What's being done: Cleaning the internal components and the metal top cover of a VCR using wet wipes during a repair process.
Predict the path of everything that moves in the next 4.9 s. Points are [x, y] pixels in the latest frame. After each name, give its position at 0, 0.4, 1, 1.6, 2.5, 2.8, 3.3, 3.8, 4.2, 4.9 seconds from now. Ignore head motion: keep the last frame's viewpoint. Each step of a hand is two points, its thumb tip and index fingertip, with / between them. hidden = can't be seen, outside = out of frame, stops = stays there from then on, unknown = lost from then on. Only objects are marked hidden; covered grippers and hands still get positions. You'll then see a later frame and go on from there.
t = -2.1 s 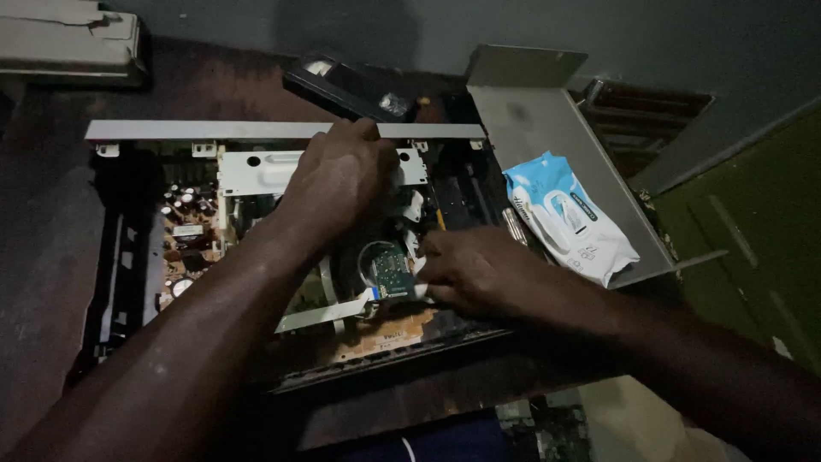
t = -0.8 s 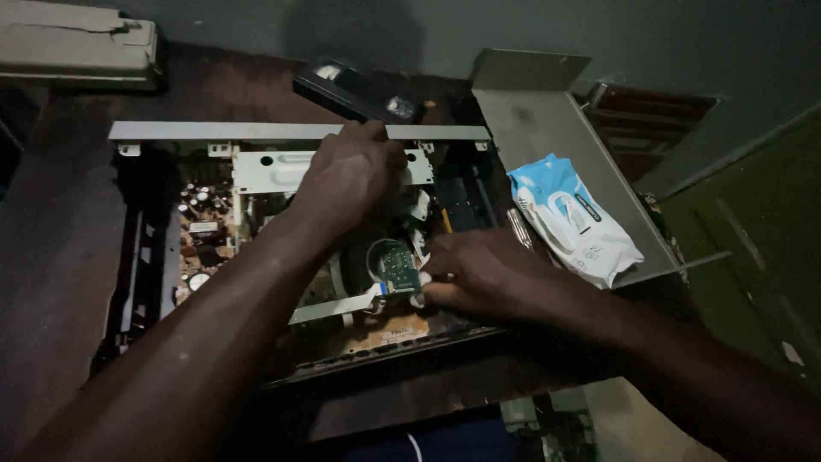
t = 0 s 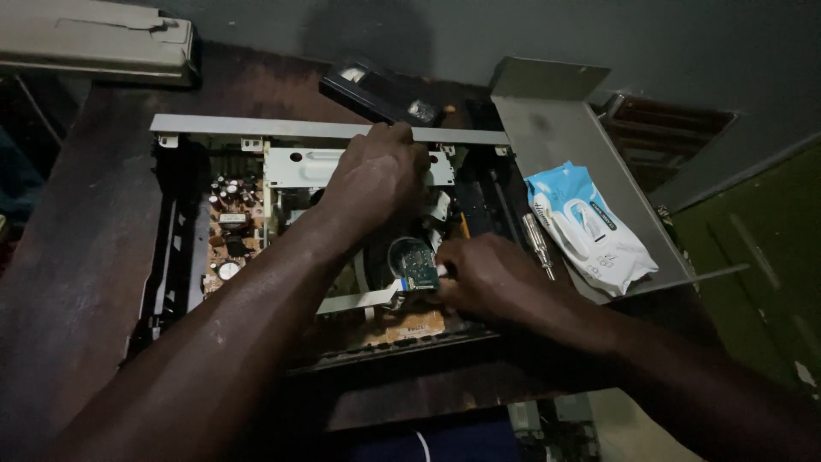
crumpled white wet wipe: [441, 271] [486, 239] [316, 194] [236, 191] [232, 177] [236, 171] [243, 160] [242, 171] [227, 226] [235, 216]
open VCR chassis: [336, 241] [392, 233] stops
left hand: [422, 183]/[418, 169] [441, 171]/[439, 159] [317, 219]/[329, 182] [195, 200]/[213, 190] [214, 191]/[209, 194] [248, 196]/[242, 186] [222, 137]/[226, 212] [220, 192]/[223, 199] [205, 236]/[190, 239] [209, 218]/[203, 220]
right hand: [433, 292]/[435, 277] [504, 252]/[492, 236] [434, 261]/[428, 229] [438, 274]/[431, 258] [433, 278]/[426, 265] [431, 280]/[427, 266] [425, 277]/[421, 261] [383, 171]/[378, 131] [372, 178]/[376, 121] [368, 195]/[374, 130]

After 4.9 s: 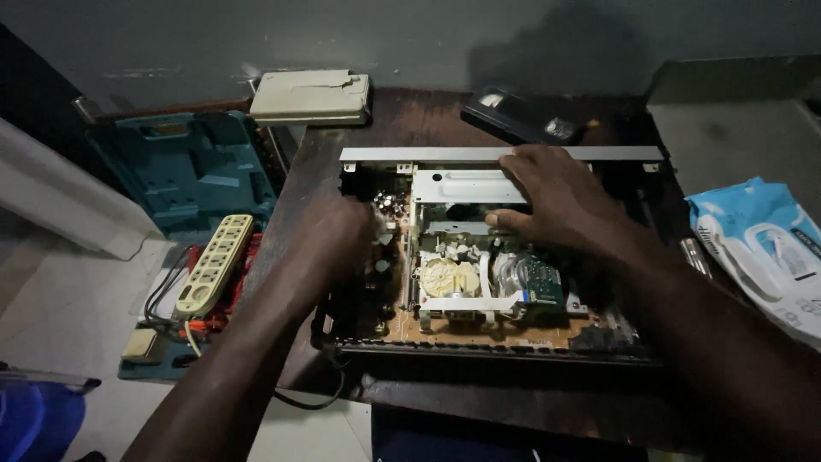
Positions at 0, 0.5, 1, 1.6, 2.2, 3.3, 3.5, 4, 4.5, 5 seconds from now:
crumpled white wet wipe: [381, 228] [374, 230] [365, 247] [365, 248] [363, 242] hidden hidden [365, 254] [362, 249] [356, 257]
left hand: [363, 229]/[359, 230] [353, 247]/[348, 247] [345, 262]/[336, 269] [348, 242]/[339, 265] [349, 242]/[340, 255] [360, 241]/[352, 251] [356, 239]/[347, 246] [354, 257]/[342, 262] [353, 284]/[340, 287] [330, 258]/[350, 262]
right hand: [489, 215]/[500, 156] [494, 216]/[499, 166] [492, 224]/[493, 176] stops

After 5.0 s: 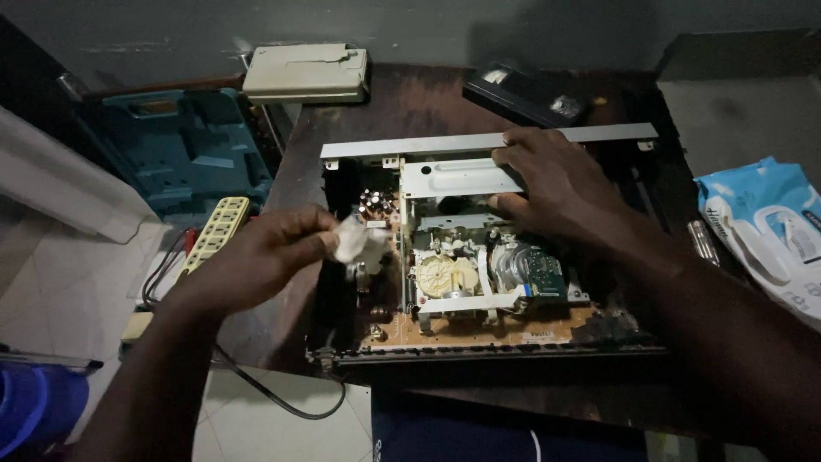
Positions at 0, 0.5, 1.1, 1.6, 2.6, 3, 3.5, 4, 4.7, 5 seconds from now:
crumpled white wet wipe: [353, 240] [359, 232] [340, 206] [366, 218] [360, 260] [364, 285] [387, 262] [388, 267] [363, 233] [372, 210]
left hand: [327, 242]/[348, 246] [312, 212]/[330, 213] [310, 197]/[309, 187] [344, 230]/[338, 237] [335, 305]/[325, 306] [345, 307]/[339, 317] [373, 316]/[372, 306] [368, 301]/[381, 305] [345, 249]/[348, 247] [367, 233]/[374, 205]

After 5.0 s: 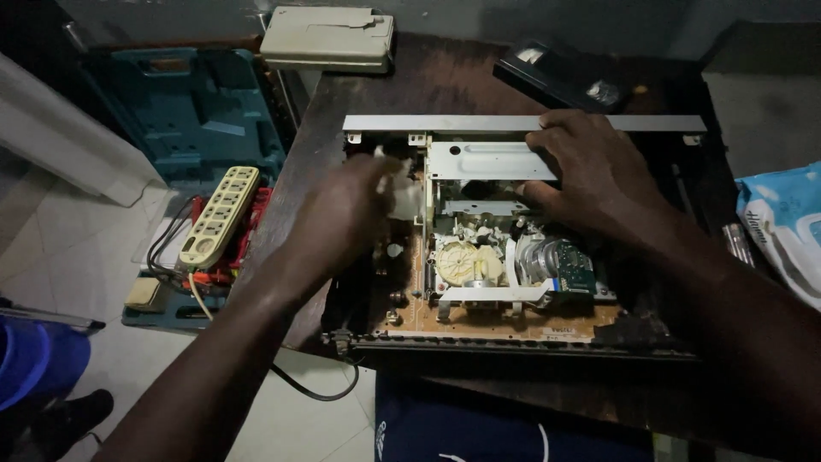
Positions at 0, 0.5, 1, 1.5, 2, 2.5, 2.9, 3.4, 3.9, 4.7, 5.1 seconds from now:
crumpled white wet wipe: [399, 190] [397, 213] [405, 215] [389, 155] [399, 159] [409, 162] [422, 187] [420, 214] [434, 272] [552, 140] [683, 166]
left hand: [391, 214]/[401, 185] [370, 212]/[361, 201] [403, 230]/[398, 211] [364, 175]/[366, 154] [398, 178]/[405, 187] [405, 172]/[399, 154] [419, 188]/[422, 185] [428, 243]/[418, 235] [432, 311]/[432, 304] [533, 129]/[531, 132] [487, 175]/[489, 153]
right hand: [526, 185]/[530, 141] [530, 187]/[532, 141] [525, 186]/[529, 140] [527, 182]/[530, 139] [528, 181]/[528, 138] [523, 181]/[526, 138] [525, 181]/[528, 138] [525, 183]/[529, 138] [526, 182]/[529, 139] [566, 133]/[566, 120] [697, 164]/[697, 145]

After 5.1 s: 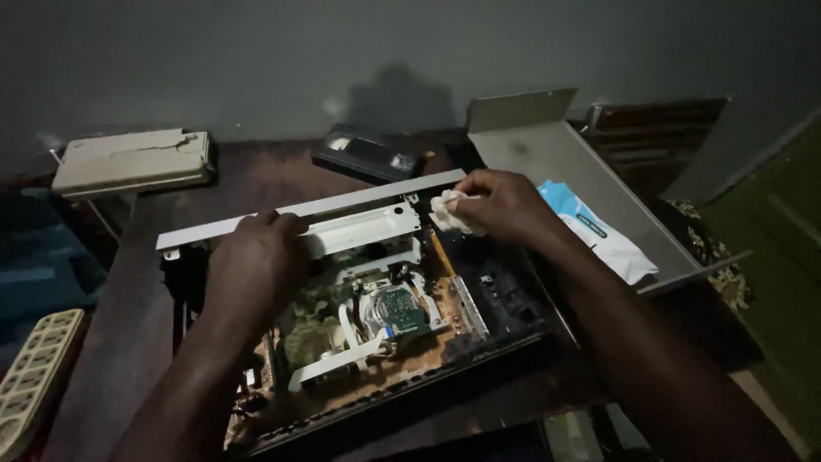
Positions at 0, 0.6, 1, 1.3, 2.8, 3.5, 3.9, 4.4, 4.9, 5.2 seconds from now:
crumpled white wet wipe: [450, 212] [429, 242] [446, 280] [454, 292] [453, 223] [428, 204] [414, 193] [448, 195] [422, 209] [400, 212]
open VCR chassis: [349, 303] [344, 301] [344, 301] [340, 302] [335, 290] [336, 290] [336, 292] [335, 291] [338, 290] [341, 293]
left hand: [306, 257]/[304, 238] [311, 262]/[299, 252] [310, 266]/[296, 254] [313, 266]/[298, 255] [326, 255]/[304, 256] [307, 268]/[301, 259] [307, 261]/[296, 266] [313, 269]/[299, 266] [312, 255]/[298, 264] [313, 274]/[300, 258]
right hand: [455, 209]/[455, 195] [418, 233]/[418, 230] [450, 287]/[451, 278] [464, 309]/[465, 302] [450, 210]/[445, 218] [429, 219]/[430, 211] [418, 207]/[406, 194] [456, 183]/[450, 187] [432, 207]/[421, 204] [413, 215]/[407, 208]

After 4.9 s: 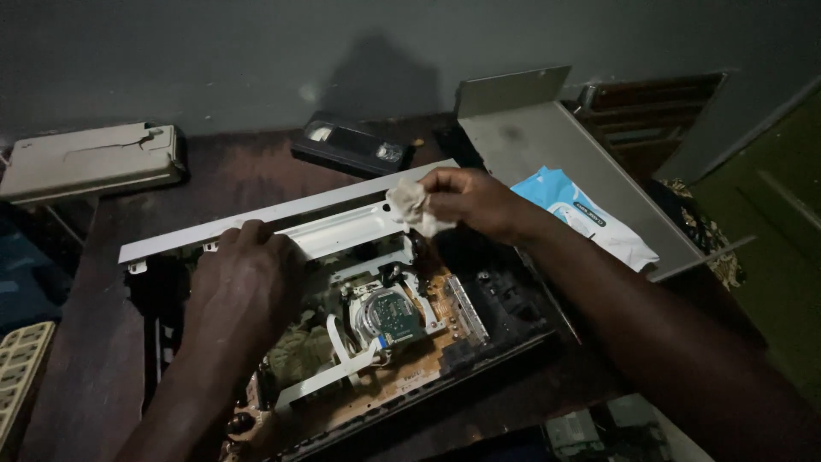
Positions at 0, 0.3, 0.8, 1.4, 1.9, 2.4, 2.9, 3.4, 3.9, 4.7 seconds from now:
crumpled white wet wipe: [416, 207] [392, 211] [226, 248] [261, 251] [396, 178] [285, 202] [155, 237] [455, 170] [473, 134] [498, 206]
open VCR chassis: [328, 296] [332, 299] [327, 294] [332, 298] [329, 313] stops
left hand: [298, 263]/[283, 272] [301, 283]/[285, 265] [213, 256]/[182, 182] [178, 225]/[163, 189] [222, 361]/[230, 333] [274, 359]/[256, 327] [263, 362]/[255, 334] [275, 369]/[261, 336] [267, 357]/[260, 334] [257, 364]/[259, 344]
right hand: [426, 204]/[413, 201] [406, 213]/[399, 206] [228, 274]/[255, 280] [270, 250]/[283, 261] [402, 183]/[407, 185] [295, 206]/[297, 205] [157, 225]/[172, 241] [468, 165]/[471, 169] [485, 136]/[488, 138] [508, 199]/[506, 198]

